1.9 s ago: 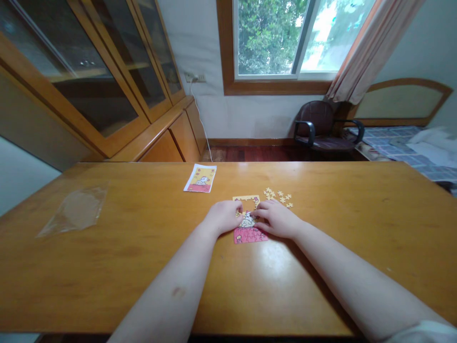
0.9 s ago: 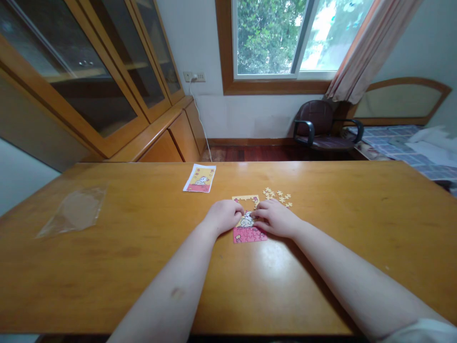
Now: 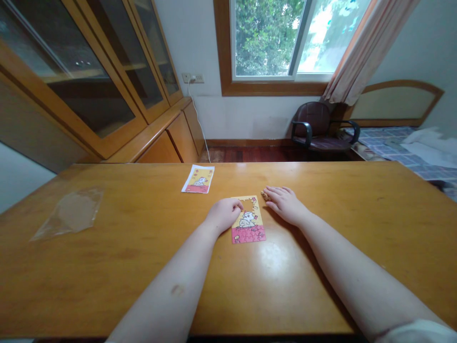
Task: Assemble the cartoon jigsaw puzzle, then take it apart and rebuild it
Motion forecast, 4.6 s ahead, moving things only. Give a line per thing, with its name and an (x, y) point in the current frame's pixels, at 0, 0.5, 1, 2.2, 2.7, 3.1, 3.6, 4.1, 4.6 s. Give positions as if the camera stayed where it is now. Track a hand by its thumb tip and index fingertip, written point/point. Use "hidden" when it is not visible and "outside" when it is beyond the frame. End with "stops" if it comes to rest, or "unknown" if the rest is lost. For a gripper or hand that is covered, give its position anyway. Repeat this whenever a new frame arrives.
right hand: (267, 202)/(263, 192) (275, 192)/(273, 194) (278, 191)/(274, 198) (285, 204)/(277, 206) (275, 205)/(268, 205) (283, 194)/(280, 195) (283, 199)/(283, 201) (271, 203)/(267, 189) (266, 212)/(262, 201)

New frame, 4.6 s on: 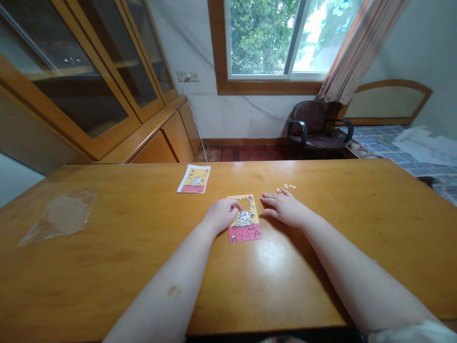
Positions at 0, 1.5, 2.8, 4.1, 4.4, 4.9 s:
small yellow jigsaw piece: (265, 198) (252, 214) (246, 211) stops
left hand: (234, 209)/(241, 212) (238, 206)/(240, 207) (240, 212)/(239, 211) (239, 211)/(241, 212) (245, 214)/(243, 209) (244, 217)/(244, 209)
right hand: (263, 211)/(259, 200) (254, 218)/(252, 217) (250, 218)/(248, 216) (251, 214)/(249, 208) (283, 192)/(281, 194) (274, 199)/(274, 199)

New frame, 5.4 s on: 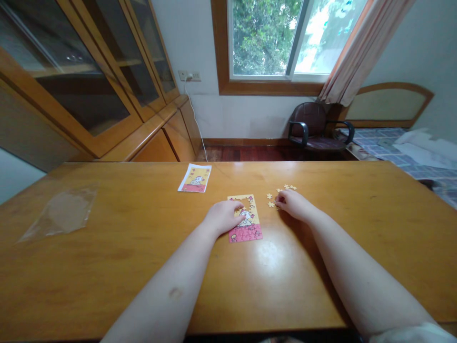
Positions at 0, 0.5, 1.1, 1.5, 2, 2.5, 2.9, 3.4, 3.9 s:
small yellow jigsaw piece: (276, 203) (276, 204) (251, 214) (254, 218) (251, 212) (249, 209) stops
right hand: (278, 204)/(278, 204) (279, 205)/(278, 204) (254, 219)/(250, 215) (255, 220)/(256, 221) (255, 218)/(250, 216) (252, 219)/(248, 214) (252, 219)/(249, 212) (253, 215)/(251, 211) (281, 193)/(279, 195)

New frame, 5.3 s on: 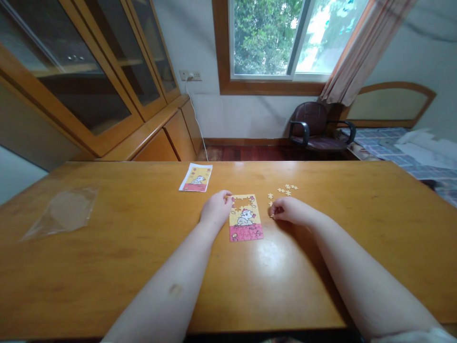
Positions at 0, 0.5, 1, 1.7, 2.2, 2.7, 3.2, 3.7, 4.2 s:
small yellow jigsaw piece: (272, 214) (254, 210) (253, 214) (243, 204) stops
left hand: (229, 199)/(231, 197) (229, 199)/(232, 199) (229, 202)/(228, 197) (229, 201)/(229, 196) (229, 202)/(229, 198) (232, 203)/(230, 198) (232, 204)/(230, 199) (229, 205)/(235, 205) (230, 206)/(236, 205)
right hand: (276, 218)/(272, 217) (255, 216)/(252, 212) (256, 220)/(252, 217) (245, 206)/(244, 204) (244, 209)/(244, 209) (241, 205)/(241, 205) (240, 205)/(240, 204) (247, 204)/(244, 205) (248, 200)/(246, 202)

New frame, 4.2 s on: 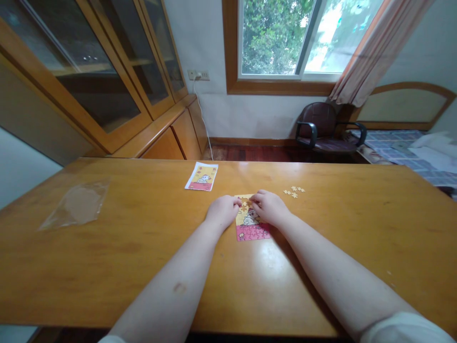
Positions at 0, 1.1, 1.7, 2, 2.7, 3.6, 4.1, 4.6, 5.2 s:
small yellow jigsaw piece: hidden (275, 194) (273, 195) (273, 197) (257, 198) (244, 199) stops
right hand: (253, 201)/(251, 203) (278, 195)/(276, 194) (276, 200)/(274, 199) (275, 201)/(274, 199) (261, 200)/(259, 199) (247, 200)/(245, 200) (247, 199)/(244, 200) (245, 204)/(245, 206) (245, 203)/(243, 202)

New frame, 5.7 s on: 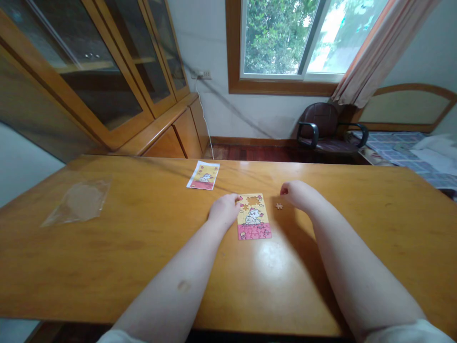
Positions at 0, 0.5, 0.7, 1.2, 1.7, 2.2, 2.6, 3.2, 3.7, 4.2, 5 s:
small yellow jigsaw piece: (279, 206) (277, 209) (275, 210) (253, 212) (253, 210) (249, 207) (247, 208) (245, 207) hidden hidden hidden
left hand: (239, 204)/(240, 200) (237, 203)/(239, 201) (237, 203)/(239, 200) (237, 202)/(239, 200) (237, 203)/(238, 200) (238, 203)/(238, 200) (237, 203)/(238, 199) (238, 203)/(238, 200) (247, 208)/(240, 189) (250, 212)/(248, 195) (251, 205)/(251, 194)
right hand: (282, 197)/(281, 198) (282, 214)/(280, 211) (280, 215)/(278, 213) (256, 215)/(250, 215) (254, 216)/(252, 216) (250, 210)/(249, 211) (248, 209)/(248, 211) (247, 212)/(247, 213) (246, 207)/(247, 190) (247, 212)/(249, 194) (299, 198)/(292, 198)

